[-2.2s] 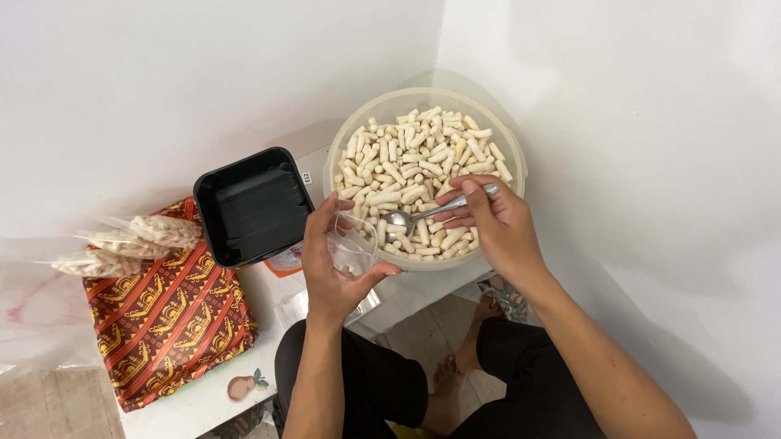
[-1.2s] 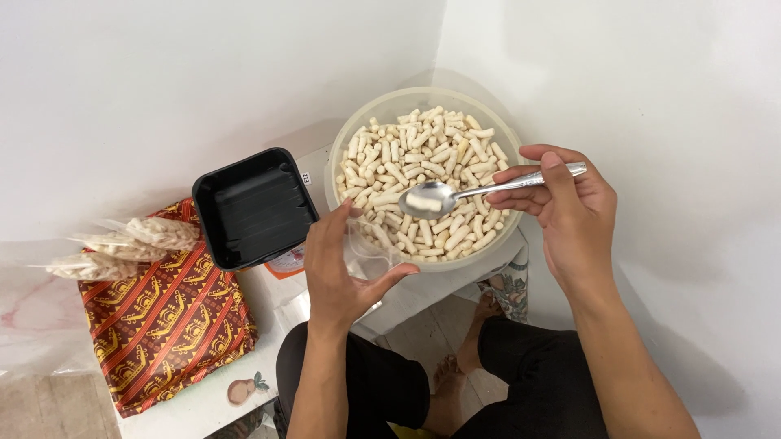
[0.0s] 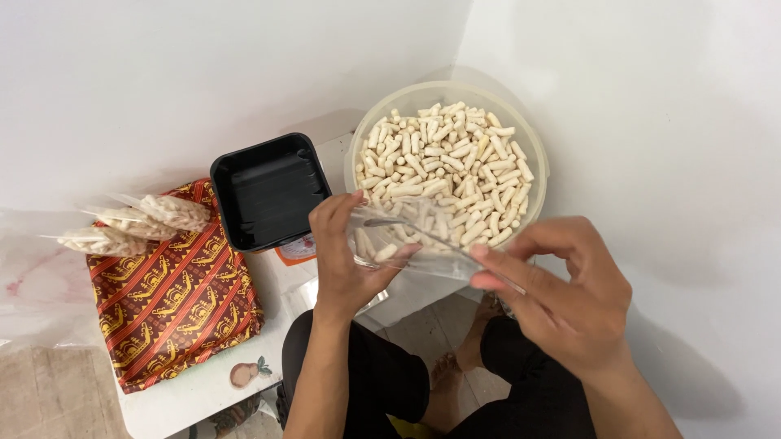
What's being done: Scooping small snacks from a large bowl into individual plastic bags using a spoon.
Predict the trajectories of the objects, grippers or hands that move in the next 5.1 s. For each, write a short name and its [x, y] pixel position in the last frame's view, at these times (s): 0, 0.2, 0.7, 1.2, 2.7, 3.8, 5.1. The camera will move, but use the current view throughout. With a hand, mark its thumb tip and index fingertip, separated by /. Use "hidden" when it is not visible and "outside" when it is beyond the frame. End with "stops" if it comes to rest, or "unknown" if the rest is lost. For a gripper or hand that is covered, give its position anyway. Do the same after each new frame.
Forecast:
metal spoon: [442, 243] [437, 254] [438, 236] [394, 247] [402, 253] [449, 217] [472, 256]
small clear plastic bag: [409, 248] [407, 249] [406, 245] [384, 247] [390, 247] [456, 231] [468, 264]
left hand: [415, 246]/[358, 193] [407, 246]/[360, 198] [411, 259]/[339, 207] [418, 249]/[341, 212] [438, 245]/[425, 250] [362, 216]/[366, 213] [359, 230]/[368, 217]
right hand: [474, 282]/[483, 258] [460, 283]/[444, 258] [488, 264]/[483, 250] [419, 273]/[406, 251] [440, 282]/[430, 271] [532, 231]/[513, 225] [535, 317]/[535, 284]

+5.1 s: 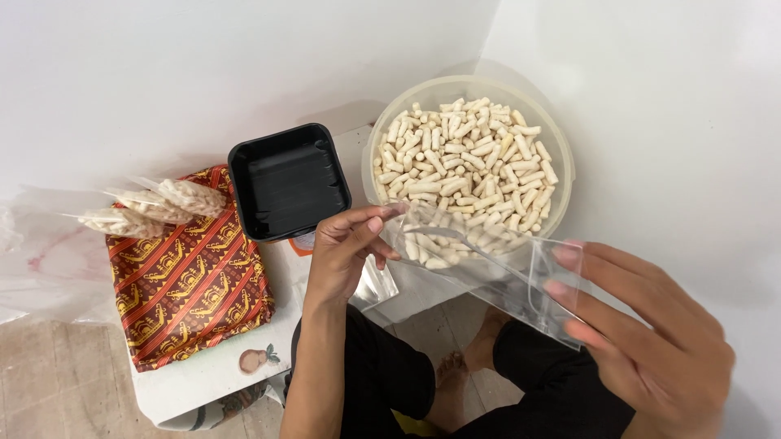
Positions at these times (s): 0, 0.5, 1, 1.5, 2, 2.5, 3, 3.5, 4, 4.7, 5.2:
metal spoon: [491, 259] [497, 261] [471, 285] [420, 270] [409, 277] [405, 271] [424, 250] [436, 226] [453, 209] [565, 170] [533, 181]
small clear plastic bag: [486, 266] [480, 276] [456, 280] [409, 269] [407, 271] [400, 275] [420, 258] [431, 236] [439, 220] [407, 162] [337, 171]
left hand: [374, 224]/[383, 211] [395, 242]/[393, 218] [474, 282]/[431, 213] [435, 270]/[394, 220] [426, 278]/[402, 217] [427, 273]/[394, 222] [448, 275]/[443, 218] [474, 243]/[458, 199] [481, 223]/[462, 182] [434, 170]/[383, 122] [383, 176]/[291, 109]
right hand: [554, 326]/[556, 292] [579, 294]/[586, 296] [508, 327]/[511, 303] [430, 320]/[436, 303] [428, 300]/[432, 285] [422, 312]/[419, 296] [434, 259]/[436, 257] [456, 229]/[449, 229] [473, 207]/[462, 213] [685, 200]/[675, 215] [601, 167]/[588, 154]

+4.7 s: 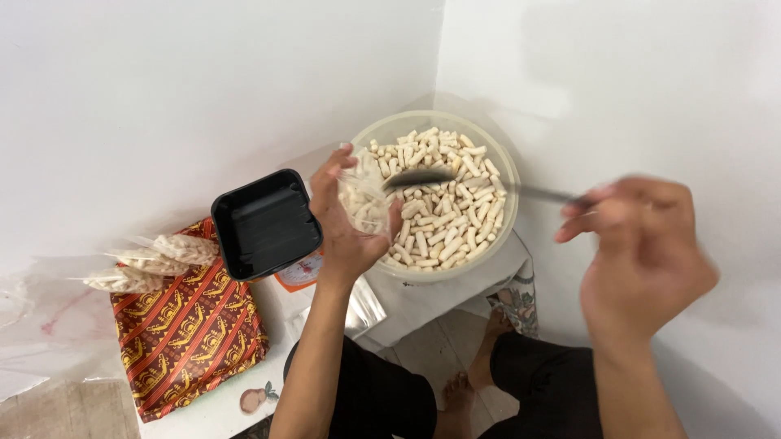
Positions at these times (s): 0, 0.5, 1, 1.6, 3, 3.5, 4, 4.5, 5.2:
metal spoon: [500, 187] [490, 198] [485, 199] [490, 194] [495, 187] [486, 190] [485, 201] [502, 192] [514, 194]
small clear plastic bag: [365, 195] [300, 212] [298, 216] [319, 219] [340, 244] [348, 239] [342, 231] [358, 224] [356, 233]
left hand: [395, 199]/[334, 165] [343, 211]/[254, 163] [343, 253]/[236, 173] [357, 246]/[296, 169] [378, 309]/[311, 190] [403, 281]/[323, 188] [396, 264]/[318, 189] [409, 255]/[323, 178] [402, 272]/[329, 185]
right hand: [603, 202]/[600, 216] [547, 178]/[536, 168] [526, 174]/[519, 158] [542, 164]/[536, 148] [556, 161]/[532, 152] [547, 163]/[523, 155] [529, 172]/[512, 161] [560, 165]/[538, 154] [561, 169]/[535, 169]

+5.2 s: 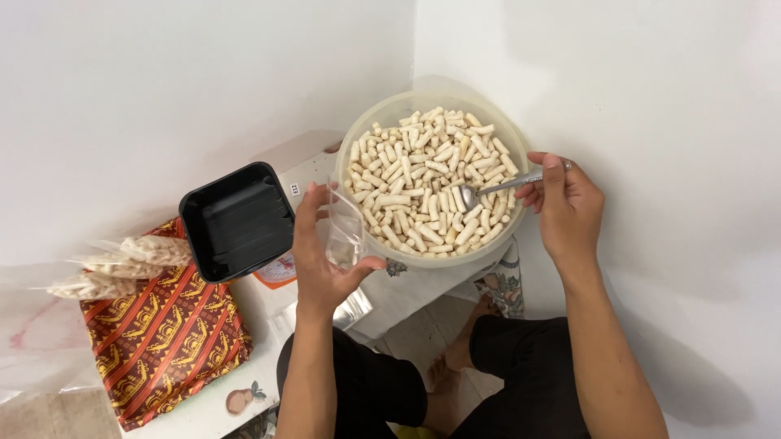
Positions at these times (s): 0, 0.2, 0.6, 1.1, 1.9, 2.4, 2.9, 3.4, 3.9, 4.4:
metal spoon: [506, 184] [505, 182] [499, 182] [501, 182] [407, 220] [358, 267] [347, 256] [349, 246] [349, 249] [360, 258]
small clear plastic bag: [343, 230] [347, 232] [350, 231] [363, 229] [355, 244] [347, 261] [348, 268] [358, 268] [355, 267] [364, 246]
left hand: [393, 270]/[312, 180] [400, 266]/[317, 182] [400, 251]/[320, 181] [396, 246]/[345, 186] [402, 266]/[335, 195] [386, 270]/[315, 230] [391, 263]/[320, 253] [393, 267]/[331, 251] [399, 270]/[330, 254] [372, 245]/[299, 204]
right hand: [554, 156]/[527, 158] [566, 154]/[540, 151] [564, 153]/[538, 148] [573, 147]/[545, 142] [449, 216]/[434, 203] [389, 291]/[369, 273] [372, 292]/[358, 272] [372, 286]/[354, 274] [380, 280]/[360, 262] [398, 273]/[380, 258]

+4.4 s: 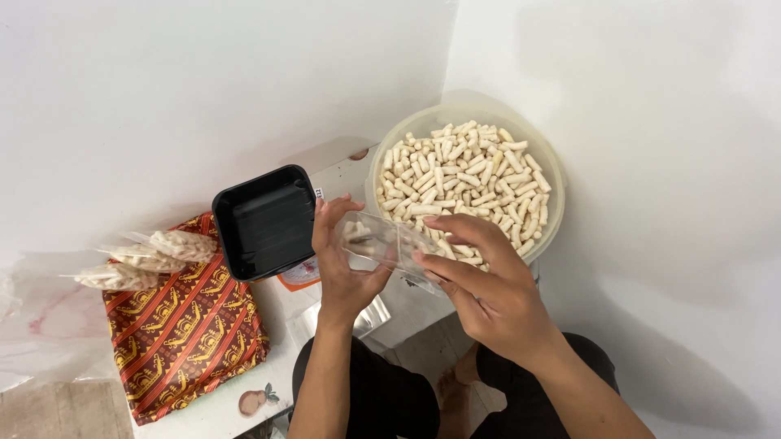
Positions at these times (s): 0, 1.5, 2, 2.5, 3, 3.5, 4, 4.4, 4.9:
metal spoon: [393, 260] [563, 201] [523, 187] [522, 179] [526, 183] [451, 217] [454, 203] [452, 206] [480, 201]
small clear plastic bag: [390, 249] [376, 228] [342, 221] [328, 221] [318, 213] [307, 205] [324, 216] [324, 216] [333, 204]
left hand: [396, 248]/[331, 203] [389, 242]/[347, 194] [375, 241]/[337, 194] [370, 237]/[329, 190] [361, 231]/[296, 188] [357, 205]/[281, 168] [371, 217]/[295, 178] [373, 217]/[298, 178] [389, 263]/[299, 179]
right hand: [429, 276]/[414, 260] [653, 204]/[652, 181] [570, 166]/[563, 162] [575, 168]/[566, 162] [571, 173]/[562, 168] [475, 211]/[469, 196] [490, 183]/[477, 180] [492, 178]/[478, 175] [510, 203]/[499, 186]

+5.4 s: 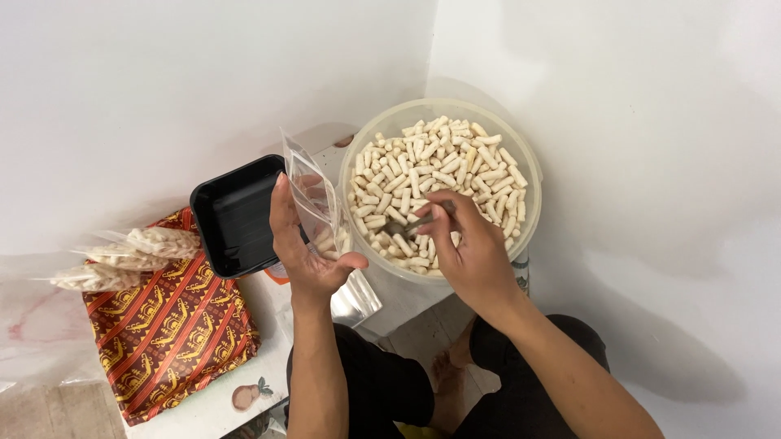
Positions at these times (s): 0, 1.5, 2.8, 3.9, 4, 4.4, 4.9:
metal spoon: [416, 222] [477, 192] [466, 202] [532, 202] [534, 204] [483, 216] [483, 216]
small clear plastic bag: [316, 202] [322, 220] [340, 261] [333, 273] [333, 271] [346, 278] [355, 284]
left hand: [375, 269]/[280, 177] [386, 280]/[292, 187] [389, 275]/[310, 221] [357, 268]/[309, 224] [355, 269]/[308, 227] [374, 271]/[319, 233] [385, 272]/[321, 243]
right hand: [435, 213]/[426, 197] [525, 167]/[517, 159] [510, 173]/[502, 166] [570, 201]/[569, 194] [562, 204]/[558, 194] [492, 212]/[521, 168] [368, 333]/[359, 331]

